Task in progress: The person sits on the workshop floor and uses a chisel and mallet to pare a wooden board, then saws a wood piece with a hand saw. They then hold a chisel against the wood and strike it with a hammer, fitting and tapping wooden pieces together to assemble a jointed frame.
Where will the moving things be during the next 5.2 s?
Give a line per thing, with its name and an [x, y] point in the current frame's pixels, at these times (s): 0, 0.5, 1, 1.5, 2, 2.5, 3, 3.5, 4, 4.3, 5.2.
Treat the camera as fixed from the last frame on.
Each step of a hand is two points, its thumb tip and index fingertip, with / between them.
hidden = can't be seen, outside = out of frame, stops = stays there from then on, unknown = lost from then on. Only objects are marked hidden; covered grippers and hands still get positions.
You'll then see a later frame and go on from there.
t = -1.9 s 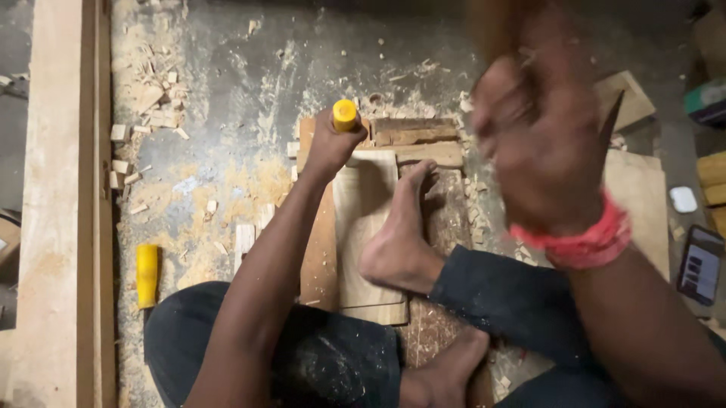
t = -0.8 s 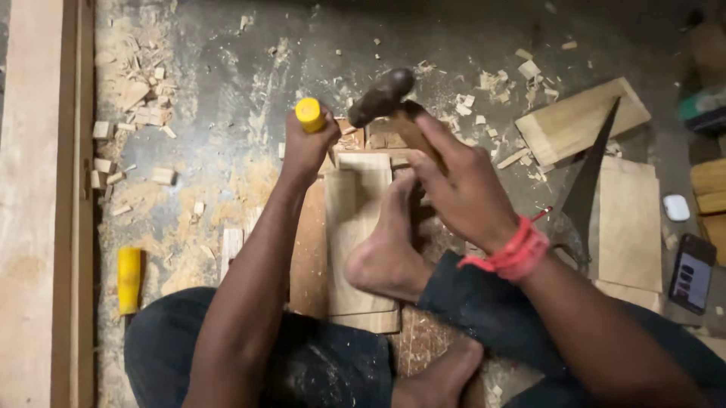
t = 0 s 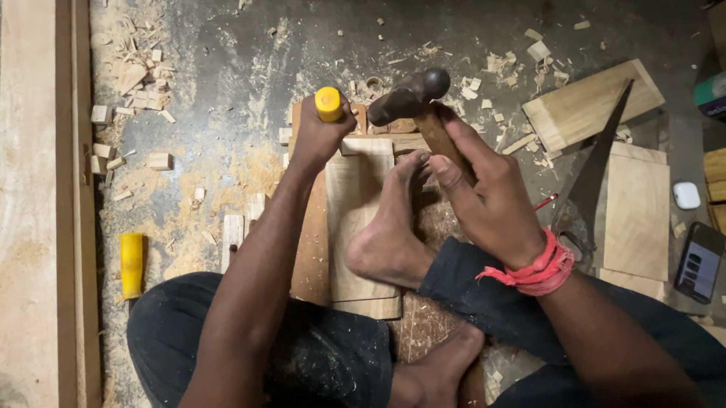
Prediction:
wide chisel with yellow handle: [330, 110] [335, 108] [340, 111] [261, 81] [263, 159] [326, 185] [315, 133] [253, 107] [265, 115] [278, 116] [324, 112]
ball-peen hammer with wooden handle: [442, 142] [527, 86] [378, 98] [452, 127] [481, 176] [480, 205] [480, 205] [480, 205] [480, 205] [480, 205] [481, 195]
pale wooden board with tenons: [361, 227] [361, 227] [361, 227] [361, 227] [361, 227] [363, 229] [374, 172] [352, 212] [353, 222] [359, 223] [351, 229]
left hand: [354, 115]/[347, 113] [359, 114]/[349, 113] [363, 123]/[355, 118] [290, 75]/[282, 74] [299, 164]/[289, 137] [356, 195]/[342, 170] [338, 145]/[344, 105] [275, 116]/[260, 93] [286, 124]/[270, 102] [298, 125]/[282, 102] [345, 120]/[347, 111]
right hand: [434, 162]/[443, 119] [501, 75]/[495, 76] [377, 114]/[387, 100] [455, 142]/[463, 142] [464, 165]/[472, 161] [376, 217]/[395, 197] [415, 175]/[415, 163] [401, 246]/[378, 224] [315, 242]/[344, 182] [329, 238]/[347, 180] [479, 209]/[476, 190]

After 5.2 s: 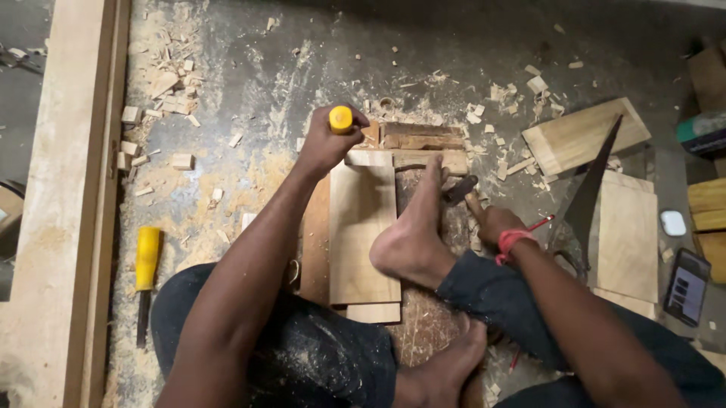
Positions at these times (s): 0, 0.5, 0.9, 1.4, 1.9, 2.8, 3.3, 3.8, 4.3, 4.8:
wide chisel with yellow handle: [341, 126] [347, 122] [349, 125] [356, 128] [326, 116] [338, 127] [341, 123] [347, 124] [347, 126] [325, 175]
ball-peen hammer with wooden handle: [481, 213] [525, 123] [428, 120] [472, 111] [457, 160] [466, 174] [457, 163] [394, 116] [419, 122] [471, 194]
left hand: [360, 135]/[362, 126] [365, 135]/[365, 125] [368, 137]/[367, 128] [372, 144]/[374, 133] [350, 126]/[349, 118] [359, 136]/[361, 128] [362, 133]/[362, 126] [367, 141]/[366, 133] [363, 136]/[359, 125] [358, 179]/[343, 157]
right hand: [478, 227]/[476, 210] [527, 156]/[539, 149] [422, 116]/[427, 108] [479, 64]/[468, 62] [452, 189]/[460, 188] [459, 209]/[463, 212] [452, 197]/[456, 199] [418, 124]/[421, 119] [424, 144]/[437, 135] [468, 200]/[474, 200]

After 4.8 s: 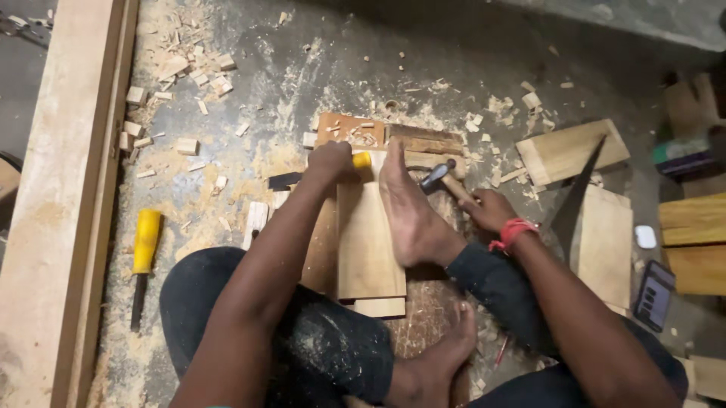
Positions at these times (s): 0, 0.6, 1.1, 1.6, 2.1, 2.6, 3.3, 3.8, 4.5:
wide chisel with yellow handle: [327, 171] [354, 140] [320, 152] [323, 143] [354, 186] [344, 195] [339, 198] [346, 156] [360, 157]
ball-peen hammer with wooden handle: [465, 198] [472, 210] [486, 225] [414, 183] [469, 190] [493, 169] [468, 226] [418, 326] [410, 338]
pale wooden board with tenons: [371, 236] [395, 224] [385, 229] [376, 205] [416, 210] [415, 222] [395, 222] [414, 227] [414, 227]
left hand: [359, 177]/[345, 155] [385, 144]/[365, 121] [350, 150]/[333, 135] [348, 163]/[331, 159] [374, 210]/[379, 188] [358, 212]/[368, 203] [361, 213]/[366, 195] [393, 159]/[377, 162] [404, 161]/[389, 166]
right hand: [461, 204]/[466, 205] [466, 209]/[477, 225] [464, 217]/[477, 194] [423, 200]/[423, 176] [465, 208]/[473, 189] [460, 169]/[476, 146] [445, 237]/[444, 228] [415, 343]/[414, 328] [403, 351]/[402, 343]

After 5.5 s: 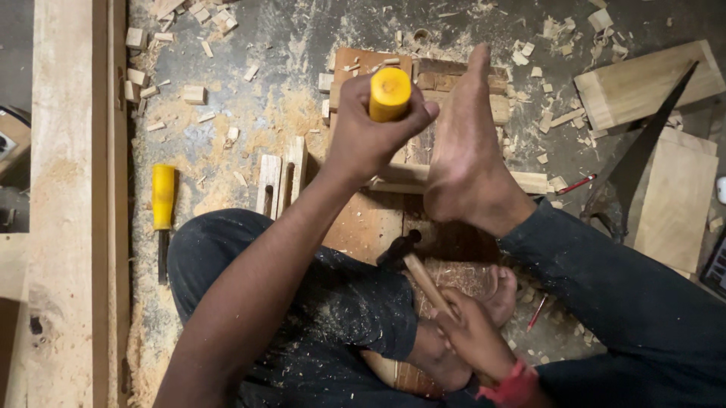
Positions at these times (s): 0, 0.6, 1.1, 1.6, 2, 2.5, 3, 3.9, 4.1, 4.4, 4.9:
wide chisel with yellow handle: [387, 104] [401, 115] [404, 119] [402, 120] [407, 124] [414, 123] [408, 129] [409, 131] [409, 129] [376, 133] [348, 141]
ball-peen hammer with wooden handle: [438, 301] hidden hidden hidden [511, 116] [526, 110] [549, 119] [494, 174] [520, 168] [524, 222] [477, 324]
left hand: [437, 112]/[422, 112] [439, 128]/[427, 121] [442, 135]/[428, 129] [444, 141]/[429, 129] [445, 143]/[429, 133] [446, 150]/[438, 130] [436, 153]/[430, 133] [432, 156]/[427, 142] [430, 158]/[426, 145] [408, 154]/[408, 134] [380, 163]/[374, 140]
right hand: [436, 313]/[433, 304] [379, 174]/[427, 30] [445, 194]/[491, 82] [433, 179]/[467, 62] [470, 171]/[483, 44] [436, 180]/[486, 61] [459, 177]/[499, 66] [509, 178]/[513, 112] [501, 172]/[515, 102] [514, 233]/[511, 184] [456, 305]/[452, 296]

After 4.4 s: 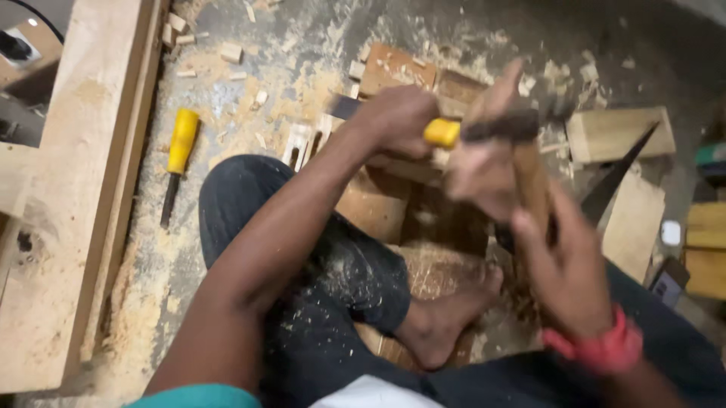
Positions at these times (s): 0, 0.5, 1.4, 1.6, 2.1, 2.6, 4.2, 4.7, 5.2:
wide chisel with yellow handle: [403, 122] [369, 129] [337, 131] [339, 128] [352, 125] [310, 62] hidden [438, 106] [424, 121]
ball-peen hammer with wooden handle: [535, 204] [454, 317] [495, 223] [493, 112] [333, 59] [491, 272] [442, 333] stops
left hand: [428, 146]/[431, 129] [394, 154]/[392, 133] [312, 102]/[321, 113] [318, 100]/[323, 107] [349, 108]/[342, 105] [320, 37]/[316, 32] [474, 120]/[472, 98] [469, 122]/[456, 117] [457, 128]/[453, 108]
right hand: [521, 217]/[523, 177] [439, 297]/[434, 290] [476, 239]/[484, 218] [473, 141]/[484, 103] [318, 77]/[280, 50] [469, 258]/[464, 224] [371, 68]/[388, 30] [376, 53]/[398, 42] [365, 62]/[402, 59]

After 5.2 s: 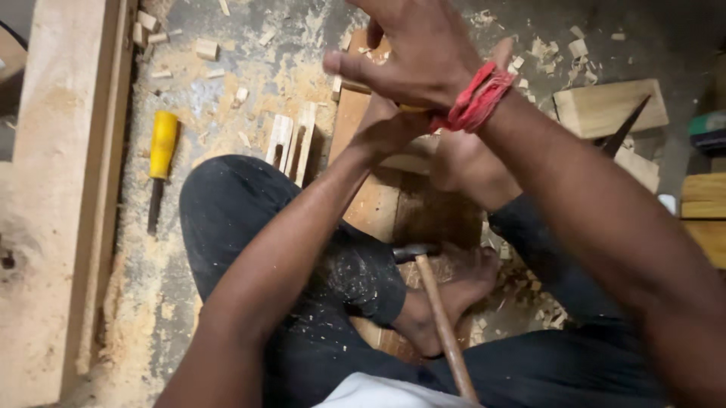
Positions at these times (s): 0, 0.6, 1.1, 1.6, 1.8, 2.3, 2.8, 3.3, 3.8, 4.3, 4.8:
wide chisel with yellow handle: [408, 109] [378, 103] [339, 121] [352, 31] [338, 32] [339, 47] [357, 64] [369, 86] [385, 81] [368, 120] [372, 124]
pale wooden board with tenons: [437, 162] [437, 162] [437, 162] [473, 109] [420, 168] [416, 166] [420, 171] [433, 163] stops
left hand: [442, 114]/[437, 94] [408, 130]/[403, 107] [379, 145]/[367, 116] [376, 44]/[362, 24] [357, 40]/[345, 19] [364, 54]/[348, 27] [379, 73]/[367, 53] [413, 82]/[396, 88] [422, 74]/[413, 81] [398, 133]/[398, 129] [404, 138]/[401, 134]
right hand: [340, 51]/[381, 45] [448, 101]/[442, 84] [431, 139]/[409, 165] [469, 156]/[473, 146] [477, 166]/[479, 150] [426, 154]/[417, 129] [425, 165]/[429, 138] [420, 208]/[431, 177] [409, 280]/[419, 271] stops

